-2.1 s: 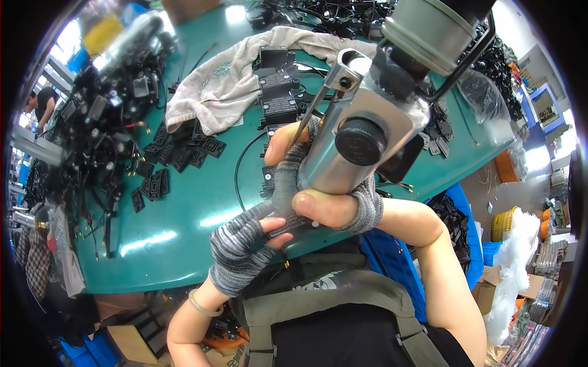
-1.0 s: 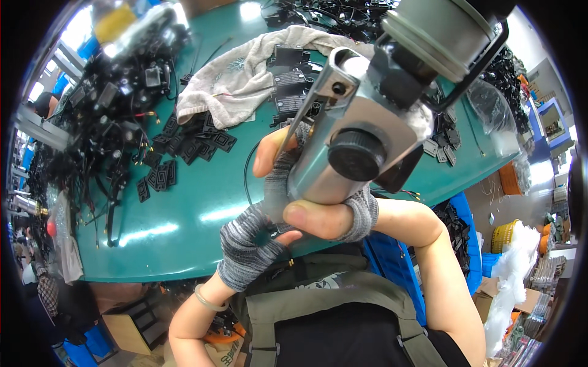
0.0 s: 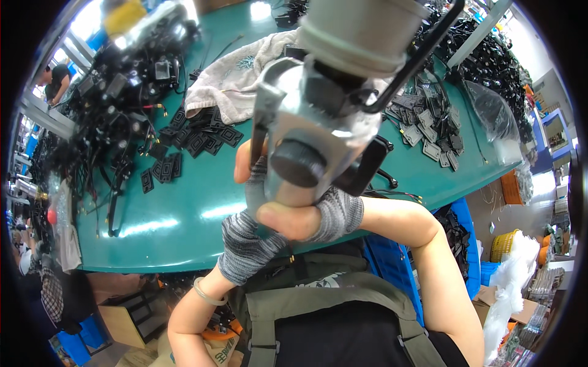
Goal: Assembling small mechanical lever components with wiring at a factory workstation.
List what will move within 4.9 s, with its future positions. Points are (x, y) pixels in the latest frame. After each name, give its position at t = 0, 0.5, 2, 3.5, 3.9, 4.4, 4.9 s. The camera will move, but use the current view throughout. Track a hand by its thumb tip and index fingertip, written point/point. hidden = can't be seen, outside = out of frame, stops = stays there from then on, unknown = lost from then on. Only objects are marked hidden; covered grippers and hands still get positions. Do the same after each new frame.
silver pneumatic screwdriver: (308, 142) (377, 124) (450, 92) (391, 13) stops
bunch of capped black brake levers: (305, 129) (305, 129) (319, 144) (257, 12) outside (339, 9) hidden
capped black brake lever: (307, 54) (307, 54) (307, 54) (307, 54) (307, 54) (326, 90) outside
left hand: (292, 226)/(278, 208) (297, 231)/(286, 208) (301, 233)/(300, 197) (287, 178)/(295, 168) outside/(300, 2) (341, 25)/(351, 23) (206, 36)/(213, 17)
right hand: (251, 217)/(240, 181) (291, 208)/(272, 161) (384, 144)/(358, 100) (358, 58)/(349, 47) (381, 5)/(389, 6) (386, 169)/(385, 148) (350, 101)/(342, 109)

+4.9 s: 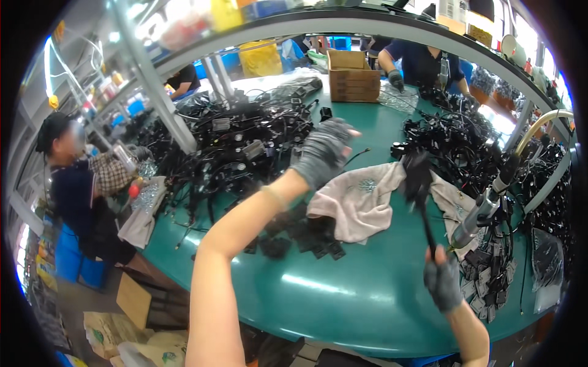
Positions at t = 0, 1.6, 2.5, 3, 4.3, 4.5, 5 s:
open brake lever with wire: hidden (262, 156) (396, 240) (408, 248) stops
open brake lever with wire: hidden hidden (175, 221) (183, 217) (397, 299) (392, 292) (395, 277)
open brake lever with wire: hidden hidden (159, 174) (153, 268) (354, 320) (356, 332) (358, 313)
left hand: (346, 149)/(357, 135) (193, 127)/(192, 116) (166, 182)/(164, 188) (133, 269)/(157, 255) (331, 352)/(340, 340) (341, 346)/(371, 330) (381, 309)/(364, 296)
right hand: (434, 254)/(426, 256) (278, 139)/(289, 108) (385, 245)/(403, 224) (204, 230)/(202, 216) (410, 306)/(413, 284) (407, 301)/(409, 282) (414, 282)/(415, 277)

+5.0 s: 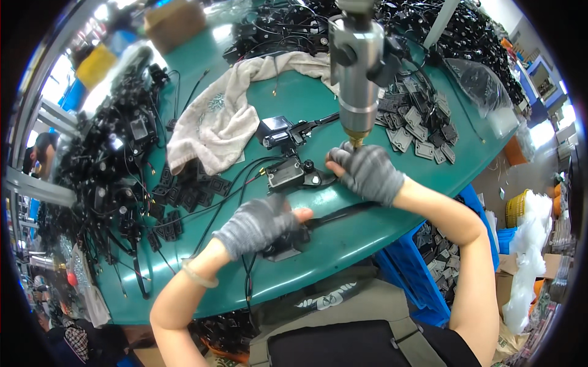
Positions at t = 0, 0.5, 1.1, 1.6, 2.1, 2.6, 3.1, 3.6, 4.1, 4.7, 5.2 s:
open brake lever with wire: (287, 134) (287, 134) (272, 117) (275, 104) stops
open brake lever with wire: (298, 174) (300, 175) (300, 175) (300, 175) (300, 175) (282, 166) (295, 163) (295, 163) (295, 163) (295, 163) (290, 157)
open brake lever with wire: (289, 237) (293, 244) (303, 212) (303, 166) (279, 133) (270, 125) (274, 127) (279, 128) (283, 130) stops
open brake lever with wire: (140, 129) (140, 129) (140, 129) (140, 129) (140, 129) (140, 129) (139, 126) (83, 102) (315, 234) (296, 189) (302, 192)
left hand: (309, 218)/(286, 214) (301, 232)/(296, 222) (304, 226)/(297, 187) (290, 177)/(286, 158) (281, 149)/(270, 127) (272, 117)/(258, 106) (112, 198)/(95, 181) (91, 200)/(76, 179) (91, 226)/(80, 205) (96, 256)/(85, 253) (107, 269)/(93, 274)
right hand: (331, 165)/(330, 160) (306, 163)/(302, 127) (279, 132)/(274, 115) (299, 143)/(291, 122) (302, 171)/(290, 136) (298, 172)/(274, 156) (141, 141)/(155, 111) (83, 126)/(89, 90) (326, 234)/(291, 214) (305, 197)/(287, 171) (299, 162)/(295, 139)

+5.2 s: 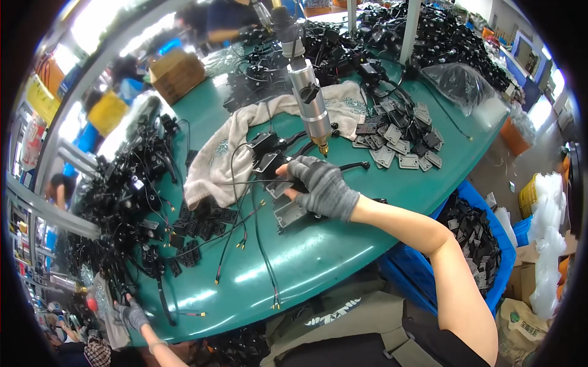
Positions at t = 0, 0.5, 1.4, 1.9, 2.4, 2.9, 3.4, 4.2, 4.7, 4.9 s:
open brake lever with wire: hidden (121, 299) (207, 334) (310, 241) stops
white towel: (221, 163) (221, 163) (221, 163) (221, 163) (221, 163) (221, 163) (221, 163) (209, 164) (216, 156) (218, 154)
left hand: (129, 295)/(115, 298) (121, 304)/(115, 310) (207, 348)/(183, 327) (308, 260)/(298, 247) (265, 168)/(255, 159) (277, 174)/(266, 166) (276, 185)/(267, 183) (247, 150)/(238, 148) (237, 168)/(231, 154) (231, 171)/(222, 158)
right hand: (291, 188)/(285, 170) (343, 174)/(344, 166) (324, 217)/(325, 209) (330, 194)/(335, 186) (309, 155)/(311, 146) (325, 161)/(323, 154) (324, 164)/(322, 156) (311, 138)/(302, 126) (320, 143)/(314, 135) (309, 145)/(302, 138)

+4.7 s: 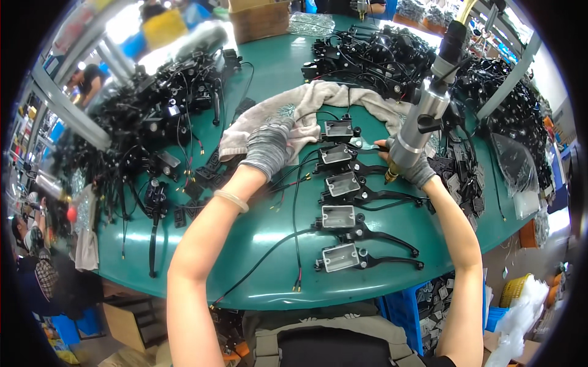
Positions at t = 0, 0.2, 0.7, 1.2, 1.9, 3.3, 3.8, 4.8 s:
open brake lever with wire: (343, 158) (343, 155) (341, 146) stops
open brake lever with wire: (348, 258) (348, 258) (348, 258) (348, 258) (342, 248) (337, 234) stops
open brake lever with wire: (156, 200) (156, 200) (156, 200) (145, 186) (96, 238) (339, 280) (337, 276) (337, 267)
white towel: (276, 117) (277, 116) (261, 118) stops
left hand: (293, 141)/(292, 123) (283, 140)/(279, 122) (276, 137)/(267, 124) (171, 194)/(158, 185) (96, 239)/(86, 207) (332, 294)/(332, 264) (333, 286)/(328, 260) (312, 147)/(303, 132)
right hand: (382, 154)/(379, 144) (375, 153)/(370, 143) (378, 155)/(374, 142) (427, 168)/(425, 162) (346, 262)/(341, 236) (356, 294)/(364, 267) (356, 301)/(352, 266) (417, 222)/(422, 204)

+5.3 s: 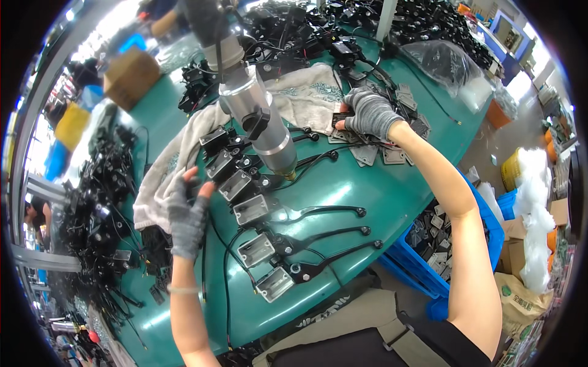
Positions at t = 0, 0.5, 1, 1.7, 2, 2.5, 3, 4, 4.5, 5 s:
black rubber gasket: hidden (170, 279) (180, 282) (176, 161) (221, 135) (205, 143) (210, 145) (210, 144) hidden hidden
black reservoir cover plate: (342, 121) (375, 146) (377, 187) (353, 146) (297, 137) (217, 131) (213, 132) (212, 132) (208, 147) (216, 140)
left hand: (211, 185)/(199, 173) (171, 287)/(166, 283) (174, 283)/(170, 273) (187, 167)/(182, 162) (216, 142)/(212, 141) (220, 155)/(208, 135) (220, 156)/(209, 139) (222, 153)/(203, 134) (217, 156)/(205, 136) (155, 171)/(147, 167)
right hand: (341, 127)/(349, 110) (377, 140)/(374, 137) (383, 206)/(383, 165) (354, 163)/(353, 142) (277, 111)/(273, 96) (223, 139)/(221, 127) (218, 137)/(216, 128) (217, 135)/(215, 126) (216, 150)/(212, 140) (287, 99)/(283, 95)

